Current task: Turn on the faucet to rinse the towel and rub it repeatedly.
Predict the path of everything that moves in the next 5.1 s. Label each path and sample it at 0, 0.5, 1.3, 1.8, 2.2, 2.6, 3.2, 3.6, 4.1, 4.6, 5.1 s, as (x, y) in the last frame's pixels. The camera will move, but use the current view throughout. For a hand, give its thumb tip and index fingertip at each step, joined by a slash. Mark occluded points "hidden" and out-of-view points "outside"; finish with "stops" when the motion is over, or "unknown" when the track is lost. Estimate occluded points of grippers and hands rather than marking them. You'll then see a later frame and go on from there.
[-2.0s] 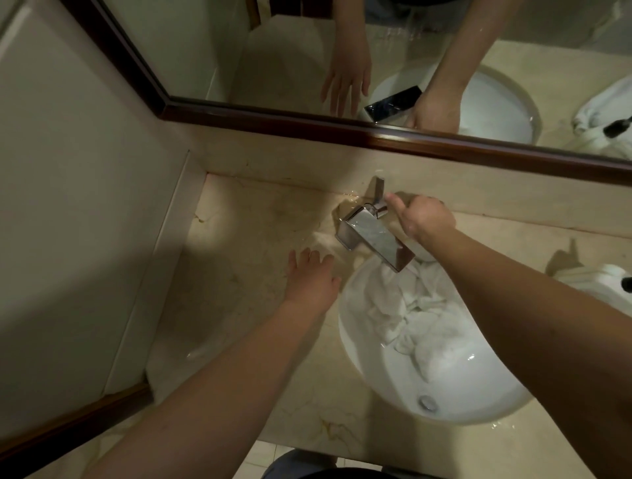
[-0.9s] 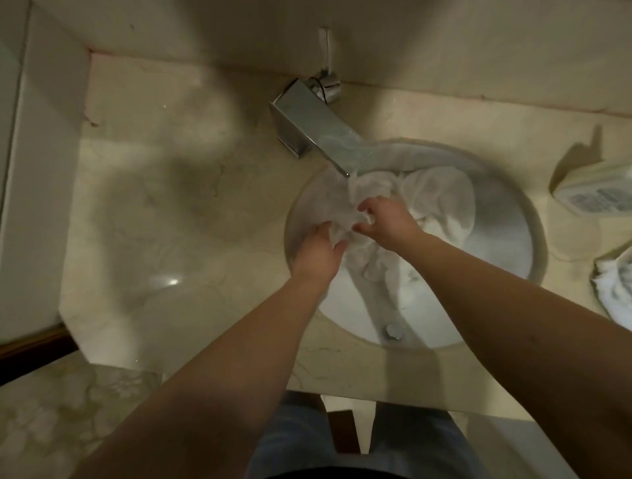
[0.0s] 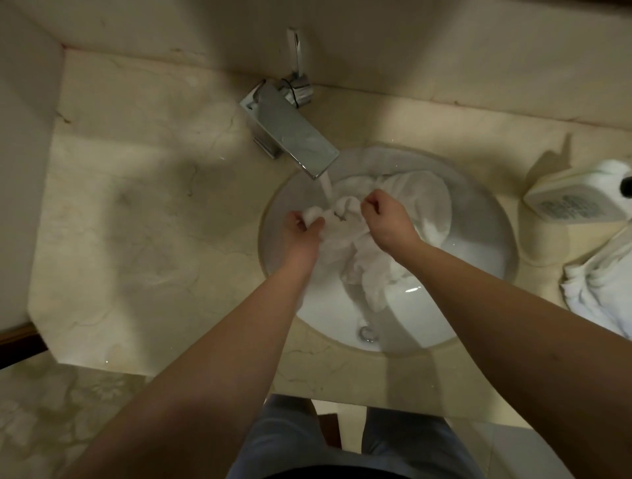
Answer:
white towel with red flower emblem: (380, 237) (400, 271) (357, 364) outside (550, 444) (490, 440) (377, 308) (322, 244) (307, 223) (315, 220) (313, 210)
left hand: (323, 218)/(311, 215) (355, 245)/(342, 219) (324, 160)/(323, 190) (446, 233)/(396, 243) (380, 244)/(377, 267) (276, 191)/(283, 249) (290, 216)/(280, 207) (250, 174)/(250, 174) (264, 179)/(253, 194) (252, 175)/(241, 200) (224, 161)/(237, 175)
right hand: (366, 202)/(366, 212) (423, 196)/(421, 183) (426, 196)/(435, 229) (446, 230)/(438, 255) (527, 212)/(519, 235) (472, 240)/(479, 238) (390, 207)/(403, 210) (377, 148)/(391, 150) (341, 150)/(355, 157) (360, 140)/(364, 158) (346, 87)/(346, 110)

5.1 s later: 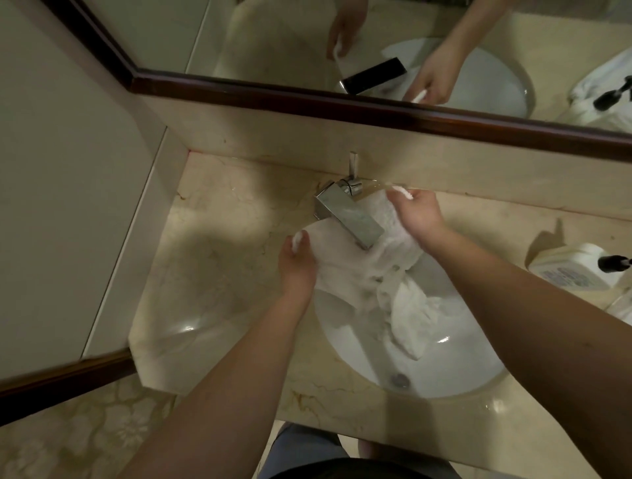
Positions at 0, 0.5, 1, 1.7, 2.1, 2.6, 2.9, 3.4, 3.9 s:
white towel with red flower emblem: (375, 272) (370, 269) (373, 271) (436, 310) (504, 333) (574, 408) (561, 434) (564, 407) (559, 427)
left hand: (302, 233)/(311, 243) (316, 233)/(323, 242) (336, 234)/(331, 245) (427, 259)/(409, 273) (471, 230)/(458, 255) (565, 273)/(580, 300) (547, 281)/(581, 312) (593, 286)/(603, 311) (582, 292)/(597, 332)
right hand: (389, 189)/(389, 202) (356, 166)/(353, 164) (363, 180)/(369, 182) (492, 268)/(477, 278) (613, 244)/(543, 262) outside (625, 318)/(590, 383) (615, 286)/(564, 315) (625, 303)/(574, 347)

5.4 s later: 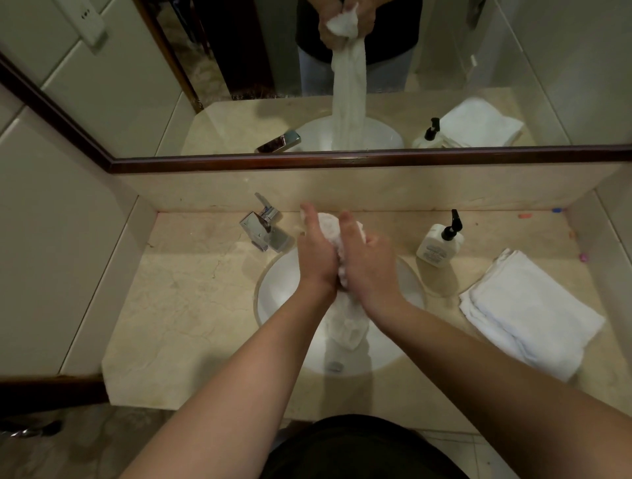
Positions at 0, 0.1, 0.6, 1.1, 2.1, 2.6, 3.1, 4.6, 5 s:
white towel with red flower emblem: (342, 286) (351, 282) (338, 308) (341, 303) (308, 281) (268, 299) (272, 304) (340, 307) (343, 308)
left hand: (315, 199)/(348, 231) (325, 199)/(357, 228) (320, 207)/(339, 223) (326, 213)/(345, 236) (291, 198)/(319, 220) (271, 201)/(290, 226) (287, 212)/(307, 242) (331, 275)/(328, 289) (322, 288)/(320, 296)
right hand: (346, 209)/(341, 252) (353, 194)/(349, 231) (336, 218)/(328, 240) (345, 212)/(337, 243) (310, 198)/(297, 234) (274, 210)/(263, 243) (292, 219)/(284, 249) (360, 282)/(357, 292) (358, 297)/(362, 302)

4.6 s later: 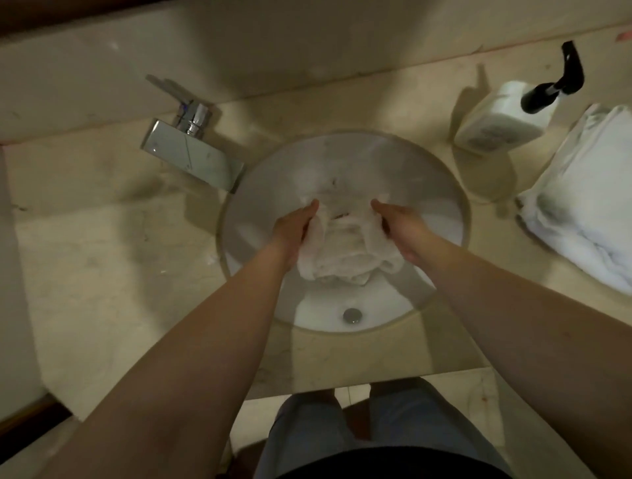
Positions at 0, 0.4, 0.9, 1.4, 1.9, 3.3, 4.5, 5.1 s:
white towel with red flower emblem: (346, 242) (348, 240) (355, 253) (315, 267) (294, 329) (403, 280) (432, 310) (472, 337)
left hand: (326, 201)/(322, 216) (315, 219)/(315, 233) (304, 220)/(299, 241) (246, 201)/(248, 211) (119, 88)/(194, 97) (335, 51)/(417, 119) (360, 91)/(424, 159) (431, 79)/(469, 167)
right hand: (369, 202)/(365, 215) (367, 221)/(371, 223) (376, 246)/(371, 267) (377, 231)/(366, 247) (429, 113)/(374, 168) (430, 65)/(393, 142) (452, 129)/(402, 196) (545, 107)/(482, 206)

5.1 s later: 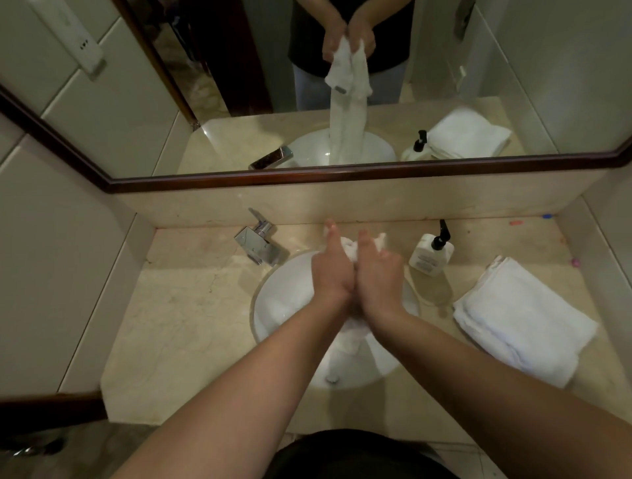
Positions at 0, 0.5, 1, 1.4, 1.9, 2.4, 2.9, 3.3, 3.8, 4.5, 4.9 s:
white towel with red flower emblem: (353, 311) (351, 302) (340, 303) (334, 302) (346, 299) (347, 297) (328, 288) (338, 306) (303, 301) (300, 304) (314, 305)
left hand: (331, 219)/(361, 251) (332, 216)/(359, 253) (314, 208)/(347, 243) (312, 221)/(346, 254) (311, 217)/(344, 243) (319, 221)/(351, 247) (306, 220)/(340, 247) (315, 227)/(343, 262) (291, 228)/(327, 263) (290, 243)/(305, 270) (283, 248)/(297, 274)
right hand: (361, 229)/(347, 254) (359, 222)/(347, 246) (345, 226)/(332, 251) (339, 233)/(326, 258) (350, 211)/(337, 236) (349, 215)/(339, 240) (336, 232)/(326, 254) (347, 232)/(331, 259) (319, 238)/(302, 262) (322, 241)/(304, 274) (344, 265)/(344, 277)

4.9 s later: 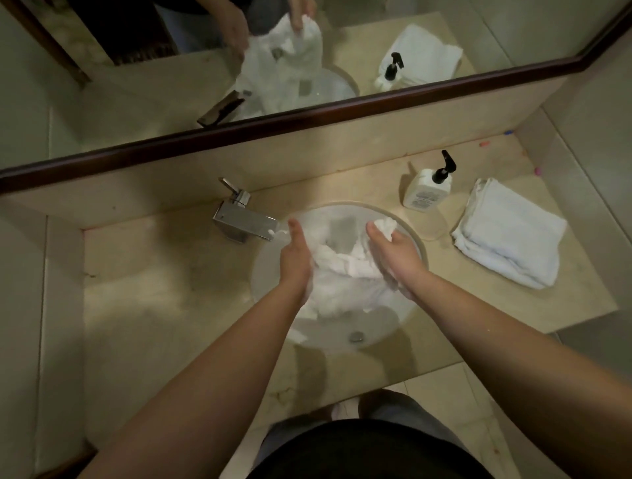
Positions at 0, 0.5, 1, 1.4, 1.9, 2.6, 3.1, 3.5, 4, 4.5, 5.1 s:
white towel with red flower emblem: (346, 272) (344, 276) (339, 275) (342, 279) (346, 280) (371, 229) (362, 232) (365, 238) (374, 250) (358, 246) (374, 233)
left hand: (294, 217)/(317, 242) (330, 245)/(308, 255) (328, 277)/(316, 286) (326, 271)/(324, 275) (336, 264)/(324, 271) (325, 158)/(343, 183) (344, 160)/(359, 186) (342, 160)/(358, 187) (356, 163)/(374, 200) (317, 144)/(343, 179) (338, 149)/(384, 182)
right hand: (370, 219)/(366, 233) (354, 244)/(357, 250) (341, 271)/(353, 274) (360, 259)/(358, 260) (376, 260)/(379, 276) (384, 152)/(383, 164) (371, 156)/(357, 181) (375, 151)/(362, 180) (375, 158)/(366, 190) (356, 165)/(345, 201) (381, 143)/(367, 177)

